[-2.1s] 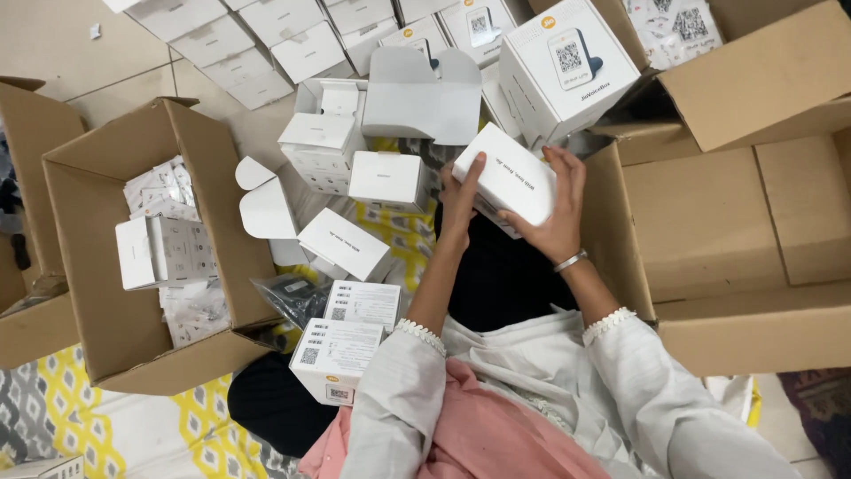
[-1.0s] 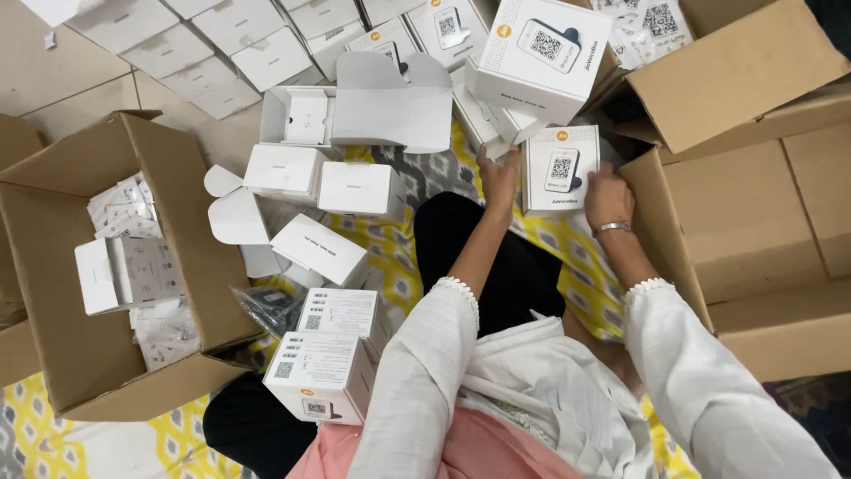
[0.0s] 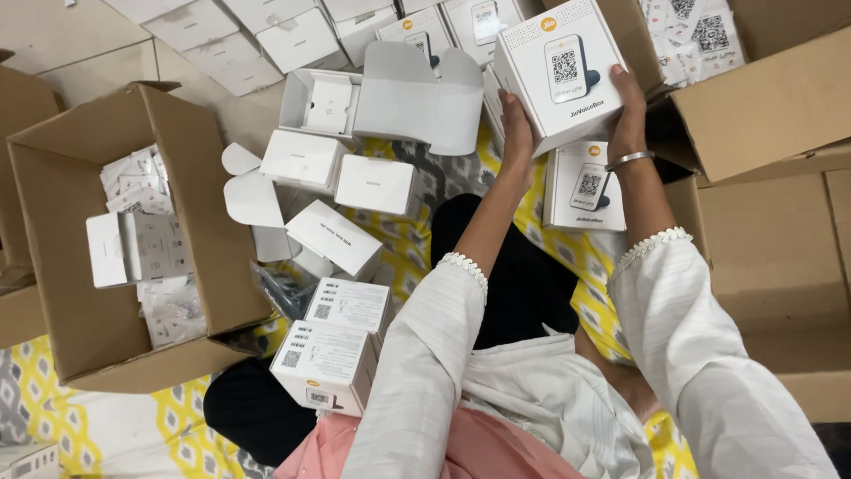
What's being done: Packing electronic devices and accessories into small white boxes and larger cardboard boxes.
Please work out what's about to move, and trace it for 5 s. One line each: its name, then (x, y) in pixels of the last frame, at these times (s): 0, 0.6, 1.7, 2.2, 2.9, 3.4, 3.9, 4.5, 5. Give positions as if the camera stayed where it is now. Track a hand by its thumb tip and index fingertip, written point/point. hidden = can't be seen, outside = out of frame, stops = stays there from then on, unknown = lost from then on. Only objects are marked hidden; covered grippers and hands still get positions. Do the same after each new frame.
white JioVoiceBox retail box: (378, 186) (376, 174) (620, 189) stops
white JioVoiceBox retail box: (304, 162) (304, 162) (319, 172) (331, 160) (304, 158) (325, 192) (583, 213) (695, 211) (658, 208)
white JioVoiceBox retail box: (561, 73) (596, 91) stops
white retail box with fold-over lid: (330, 242) (330, 242) (330, 242) (330, 242) (330, 242) (330, 242) (330, 242) (330, 242) (388, 240)
left hand: (513, 96)/(501, 96) (336, 183)/(328, 185) (361, 174)/(338, 170) (343, 169)/(317, 153) (326, 168)/(309, 143) (283, 166)/(318, 178) (567, 246)/(518, 217) (639, 199)/(575, 167) (393, 231)/(361, 241)
right hand: (622, 69)/(606, 64) (386, 216)/(405, 151) (411, 207)/(423, 167) (353, 198)/(336, 149) (331, 199)/(312, 146) (370, 218)/(350, 159) (636, 286)/(617, 244) (724, 196)/(697, 180) (626, 189)/(657, 136)

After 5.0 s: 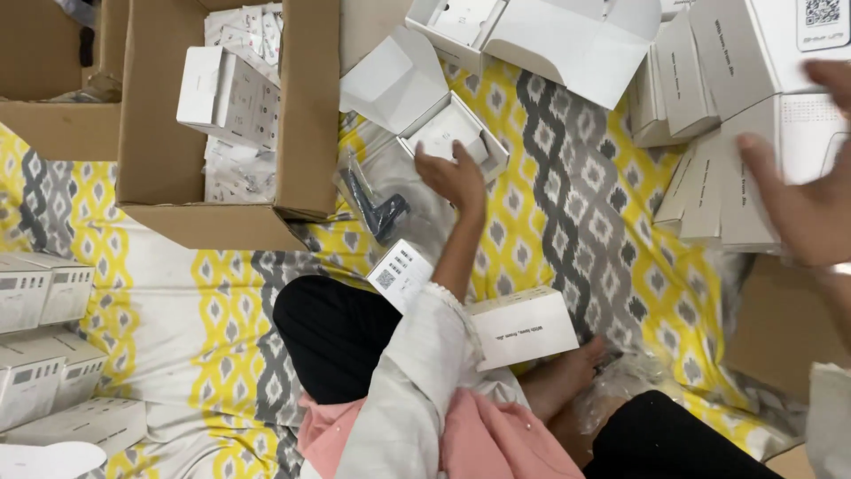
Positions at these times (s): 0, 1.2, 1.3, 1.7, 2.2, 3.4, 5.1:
white JioVoiceBox retail box: (402, 277) (402, 277) (402, 277) (436, 248) outside outside hidden
white JioVoiceBox retail box: (523, 327) (523, 327) (523, 327) (523, 327) (523, 327) (523, 327) outside
white retail box with fold-over lid: (452, 141) (427, 128) stops
left hand: (456, 143)/(421, 143) (441, 219)/(431, 143) (423, 277)/(455, 191) (410, 276)/(437, 216) (737, 131)/(824, 23) (532, 234)/(546, 191) (753, 72)/(711, 23)
right hand: (742, 139)/(813, 78) (491, 165)/(488, 145) (474, 183)/(474, 160) (452, 251)/(444, 212) (768, 126)/outside (535, 350)/(523, 257) (801, 196)/(834, 175)

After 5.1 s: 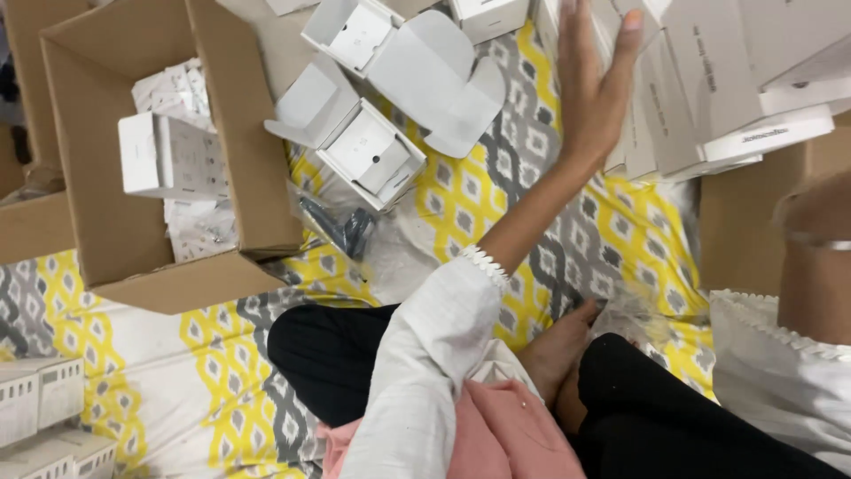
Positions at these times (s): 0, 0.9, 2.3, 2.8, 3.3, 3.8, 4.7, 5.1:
white retail box with fold-over lid: (371, 154) (386, 182) (423, 208) (400, 171) stops
black stand in plastic bag: (339, 228) (326, 200) hidden hidden hidden hidden hidden hidden
wrapped QR code device: hidden hidden (513, 279) (446, 205) (463, 202) (452, 233) (458, 224) (434, 206)
cardboard carton of QR cards: (170, 153) (170, 153) (170, 153) (170, 153) (170, 153) (199, 160) (240, 234) (240, 234)
left hand: (619, 38)/outside (358, 219)/(357, 188) (422, 172)/(410, 173) (396, 205)/(366, 188) (404, 209)/(376, 194) (279, 201)/(261, 184) (412, 234)/(400, 225) (408, 227)/(401, 223)
right hand: (685, 142)/(706, 117) (435, 222)/(427, 211) (489, 245)/(510, 229) (425, 195)/(440, 177) (434, 195)/(459, 163) (432, 213)/(444, 216) (445, 196)/(449, 210) (457, 178)/(448, 194)

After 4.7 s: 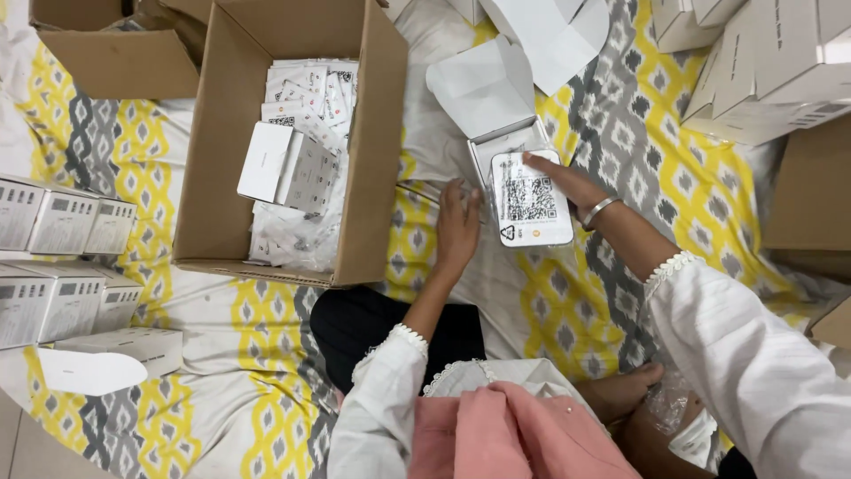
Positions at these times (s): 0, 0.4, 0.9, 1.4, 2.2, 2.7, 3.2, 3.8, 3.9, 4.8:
white retail box with fold-over lid: (508, 149) (508, 149) (508, 149) (520, 181) (508, 162) (505, 162) (500, 185) (523, 189) stops
wrapped QR code device: (531, 198) (514, 172) (494, 173) (529, 172) (509, 160) (507, 160) (502, 179) stops
left hand: (475, 196)/(463, 182) (479, 189)/(466, 180) (469, 153)/(467, 137) (518, 141)/(496, 136) (510, 213)/(520, 155) (500, 166)/(460, 133) (452, 141)/(452, 143) (325, 104)/(307, 88) (331, 103)/(305, 80) (328, 76)/(339, 82)
right hand: (524, 163)/(519, 180) (540, 146)/(522, 161) (549, 171)/(531, 178) (539, 220)/(530, 215) (534, 205)/(538, 171) (522, 185)/(528, 140) (545, 128)/(551, 128) (339, 143)/(335, 122) (342, 139)/(343, 128) (405, 161)/(409, 101)

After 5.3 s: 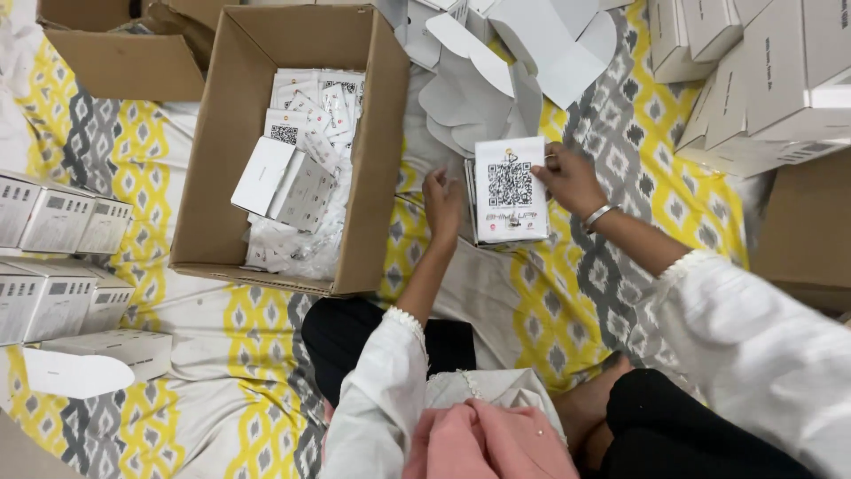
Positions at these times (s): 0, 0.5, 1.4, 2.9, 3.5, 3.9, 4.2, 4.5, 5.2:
white retail box with fold-over lid: (503, 206) (506, 209) (536, 228) (542, 206) (540, 204) (540, 200) (541, 198) (542, 211) (548, 193)
QR code card packet: (511, 189) (514, 198) (544, 223) (537, 225) (537, 225) (537, 225) (537, 225) hidden hidden
left hand: (455, 176)/(448, 168) (462, 149)/(464, 165) (501, 173)/(505, 177) (483, 155)/(515, 148) (496, 153)/(518, 151) (493, 152)/(518, 147) (495, 152)/(516, 148) (514, 193)/(517, 170) (514, 175)/(523, 177)
right hand: (533, 165)/(536, 158) (533, 181)/(538, 152) (555, 216)/(563, 190) (628, 161)/(595, 160) (613, 164)/(585, 173) (610, 153)/(580, 167) (602, 157)/(582, 158) (575, 181)/(572, 177) (584, 174)/(566, 181)

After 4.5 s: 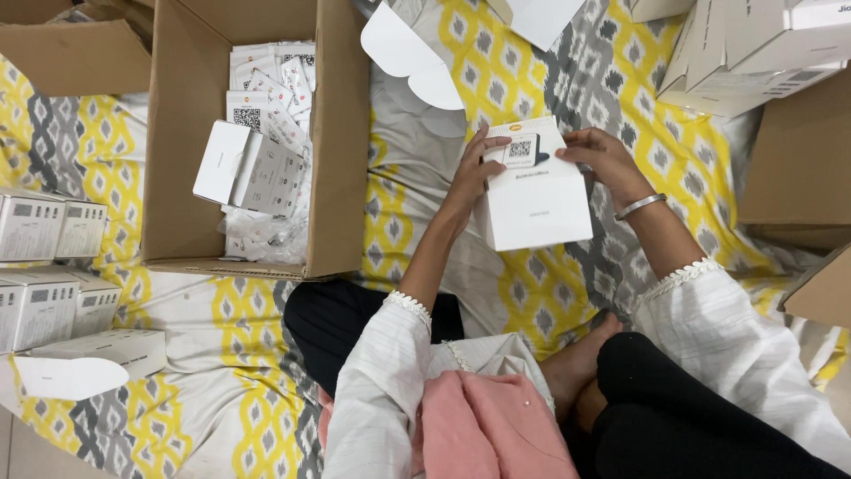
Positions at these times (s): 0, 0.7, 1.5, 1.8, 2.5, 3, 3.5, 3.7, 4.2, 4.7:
white retail box with fold-over lid: (532, 180) (538, 164) (528, 149) outside outside outside outside outside outside hidden
left hand: (501, 164)/(503, 135) (499, 145)/(510, 144) (518, 159)/(472, 124) (626, 72)/outside outside outside outside outside (536, 22)/(532, 3) (480, 29)/(477, 25)
right hand: (566, 145)/(564, 139) (575, 139)/(557, 146) (532, 147)/(560, 99) (709, 12)/outside outside outside outside outside (588, 59)/(600, 21) (586, 80)/(596, 50)

